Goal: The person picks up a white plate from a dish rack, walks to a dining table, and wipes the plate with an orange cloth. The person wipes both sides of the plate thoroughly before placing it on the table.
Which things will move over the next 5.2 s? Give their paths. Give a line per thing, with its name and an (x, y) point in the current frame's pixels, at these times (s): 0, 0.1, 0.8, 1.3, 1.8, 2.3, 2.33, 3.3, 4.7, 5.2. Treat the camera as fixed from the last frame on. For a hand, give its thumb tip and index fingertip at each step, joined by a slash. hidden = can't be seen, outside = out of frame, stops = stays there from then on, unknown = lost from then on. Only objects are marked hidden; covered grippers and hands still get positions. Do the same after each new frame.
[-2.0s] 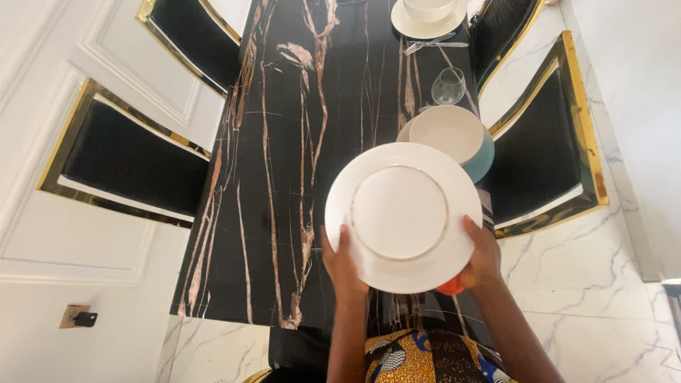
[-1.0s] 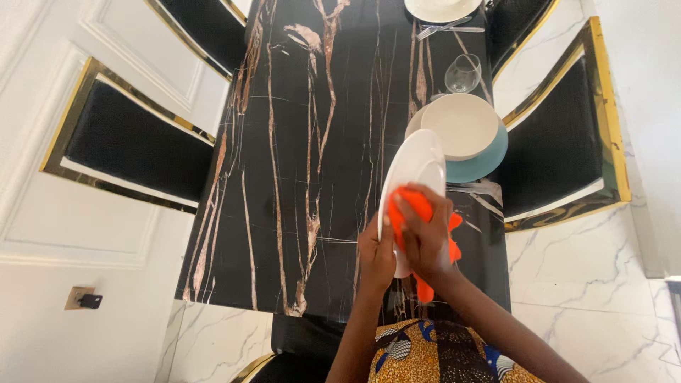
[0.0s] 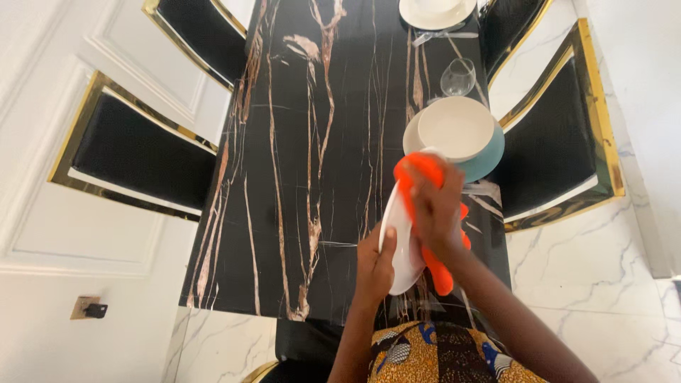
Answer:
white dinner plate: (408, 220) (406, 220) (405, 213) (400, 211) (371, 181) (387, 185) (387, 185) (413, 205) (405, 226) (409, 228)
orange cloth: (428, 207) (434, 210) (412, 184) (434, 233) (405, 275) (403, 231) (403, 231) (426, 225) (428, 217) (429, 217)
left hand: (390, 228)/(402, 220) (389, 234)/(399, 220) (384, 226)/(397, 220) (376, 234)/(393, 237) (368, 214)/(374, 199) (379, 218)/(387, 201) (377, 217)/(387, 205) (395, 224)/(407, 237) (399, 234)/(402, 215) (397, 234)/(409, 237)
right hand: (419, 190)/(408, 167) (436, 162)/(430, 141) (408, 197)/(404, 178) (442, 185)/(439, 175) (406, 242)/(405, 238) (406, 239)/(403, 211) (407, 240)/(404, 213) (420, 227)/(426, 198) (428, 194)/(430, 170) (427, 200)/(426, 172)

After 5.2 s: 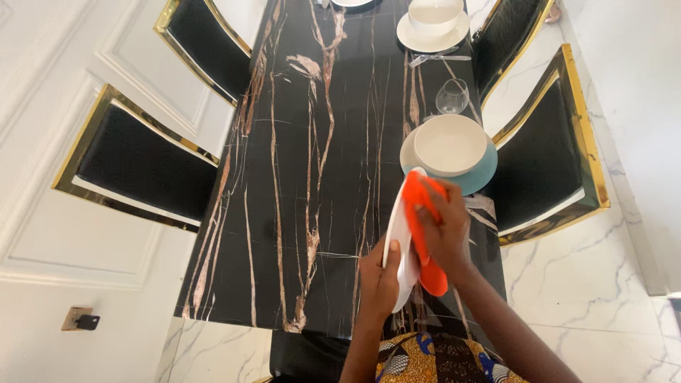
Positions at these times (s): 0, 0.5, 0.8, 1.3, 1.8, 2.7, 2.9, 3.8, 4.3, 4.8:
white dinner plate: (404, 236) (415, 243) (421, 239) (403, 247) (415, 241) (408, 252) (408, 268) (424, 220) (413, 208) (407, 241)
orange cloth: (424, 226) (419, 224) (456, 223) (431, 221) (429, 231) (451, 221) (464, 225) (424, 285) (420, 304) (431, 303)
left hand: (393, 242)/(405, 246) (408, 244)/(410, 223) (404, 259)/(409, 236) (390, 253)/(398, 235) (398, 252)/(405, 230) (388, 259)/(399, 254) (406, 252)/(411, 244) (397, 248)/(400, 232) (413, 237)/(410, 223) (436, 258)/(431, 245)
right hand: (422, 210)/(421, 182) (422, 236)/(417, 207) (456, 192)/(458, 170) (431, 214)/(432, 187) (418, 243)/(418, 214) (444, 193)/(440, 194) (401, 228)/(414, 214) (429, 226)/(415, 230) (419, 232)/(404, 232) (436, 216)/(413, 216)

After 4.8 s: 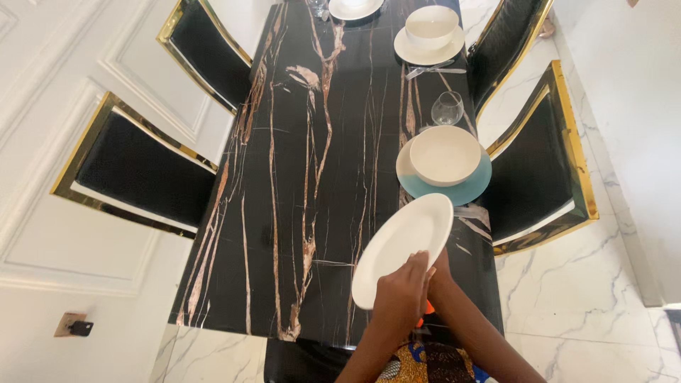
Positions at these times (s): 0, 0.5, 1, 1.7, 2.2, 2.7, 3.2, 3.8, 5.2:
white dinner plate: (402, 249) (389, 248) (390, 234) (379, 229) (390, 217) (418, 225) (430, 225) (410, 234) (421, 230)
orange cloth: (426, 311) (418, 299) (425, 300) (442, 285) (439, 233) (422, 241) (448, 244) (436, 250) (431, 259)
left hand: (431, 266)/(425, 253) (411, 264)/(413, 250) (417, 278)/(408, 253) (342, 254)/(345, 249) (358, 251)/(371, 246) (400, 253)/(403, 244) (402, 249)/(405, 241) (390, 254)/(389, 245) (406, 258)/(403, 237)
right hand: (432, 224)/(409, 224) (438, 228)/(408, 228) (430, 241)/(419, 240) (444, 230)/(453, 222) (440, 216)/(454, 192) (406, 249)/(411, 220) (431, 247)/(438, 217) (437, 222)/(448, 205) (435, 238)/(442, 212)

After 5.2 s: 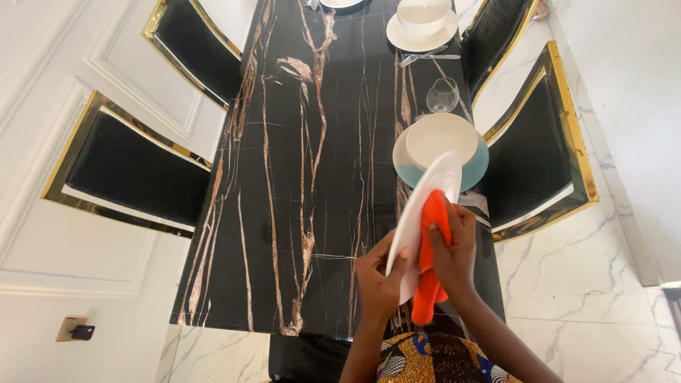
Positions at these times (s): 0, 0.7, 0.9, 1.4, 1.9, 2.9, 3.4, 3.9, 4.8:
white dinner plate: (420, 221) (422, 237) (421, 221) (411, 225) (399, 212) (375, 205) (386, 200) (383, 207) (379, 199)
orange cloth: (431, 250) (448, 227) (424, 225) (439, 229) (425, 253) (398, 260) (417, 249) (432, 240) (435, 230)
left hand: (406, 250)/(402, 229) (410, 255)/(405, 235) (400, 243)/(397, 226) (389, 254)/(386, 231) (362, 240)/(372, 242) (340, 237)/(342, 243) (362, 247)/(374, 255) (351, 247)/(352, 242) (348, 242)/(326, 230)
right hand: (434, 228)/(441, 202) (453, 196)/(461, 183) (414, 239)/(420, 210) (441, 204)/(454, 184) (401, 268)/(386, 250) (378, 281)/(384, 242) (422, 234)/(409, 228) (433, 234)/(428, 219) (435, 226)/(432, 206)

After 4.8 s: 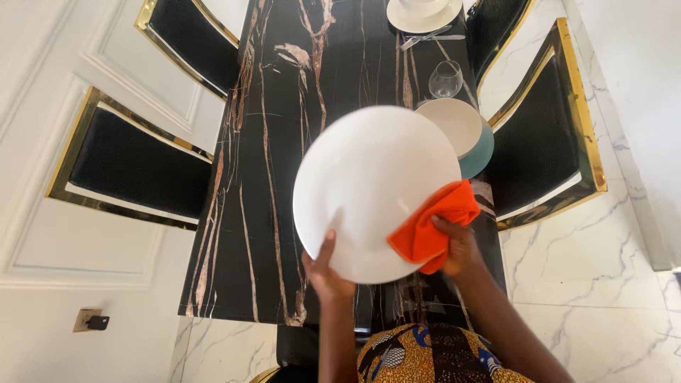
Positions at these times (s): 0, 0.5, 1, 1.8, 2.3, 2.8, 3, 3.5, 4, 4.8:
white dinner plate: (376, 194) (383, 208) (379, 180) (377, 194) (382, 184) (395, 212) (396, 199) (404, 216) (406, 212) (409, 219)
orange cloth: (433, 224) (442, 230) (423, 233) (422, 240) (426, 237) (448, 230) (446, 227) (455, 199) (418, 223) (412, 239)
left hand: (345, 239)/(322, 227) (348, 261)/(331, 231) (383, 240)/(344, 222) (367, 248)/(339, 231) (387, 249)/(369, 230) (354, 258)/(344, 228) (347, 247)/(340, 216) (372, 253)/(363, 248) (366, 243)/(374, 231) (370, 245)/(375, 231)
right hand: (433, 221)/(430, 200) (440, 228)/(441, 203) (426, 223)/(427, 204) (428, 232)/(428, 213) (432, 228)/(431, 210) (449, 228)/(453, 205) (451, 218)/(453, 201) (447, 192)/(465, 176) (393, 243)/(401, 212) (377, 240)/(370, 205)

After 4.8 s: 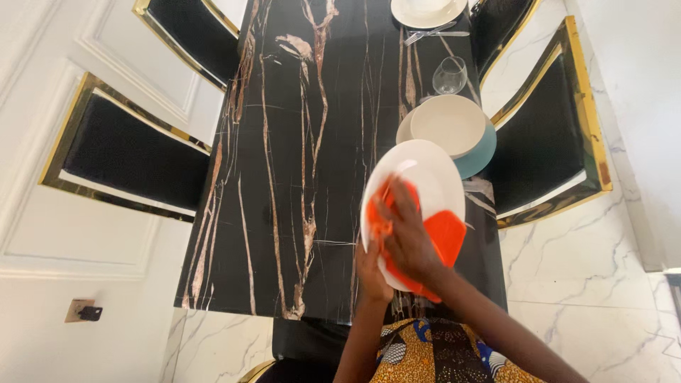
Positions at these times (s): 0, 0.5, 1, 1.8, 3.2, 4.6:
white dinner plate: (413, 213) (407, 216) (417, 205) (417, 225) (406, 223) (389, 210)
orange cloth: (417, 232) (441, 210) (416, 202) (420, 211) (417, 219) (413, 241)
left hand: (373, 238)/(377, 224) (381, 240)/(390, 228) (388, 228)/(402, 225) (371, 233)/(383, 223) (376, 234)/(389, 232) (352, 234)/(368, 219)
right hand: (381, 233)/(376, 197) (438, 195)/(460, 176) (391, 228)/(400, 196) (433, 205)/(447, 179) (425, 215)/(424, 183) (408, 263)/(398, 235)

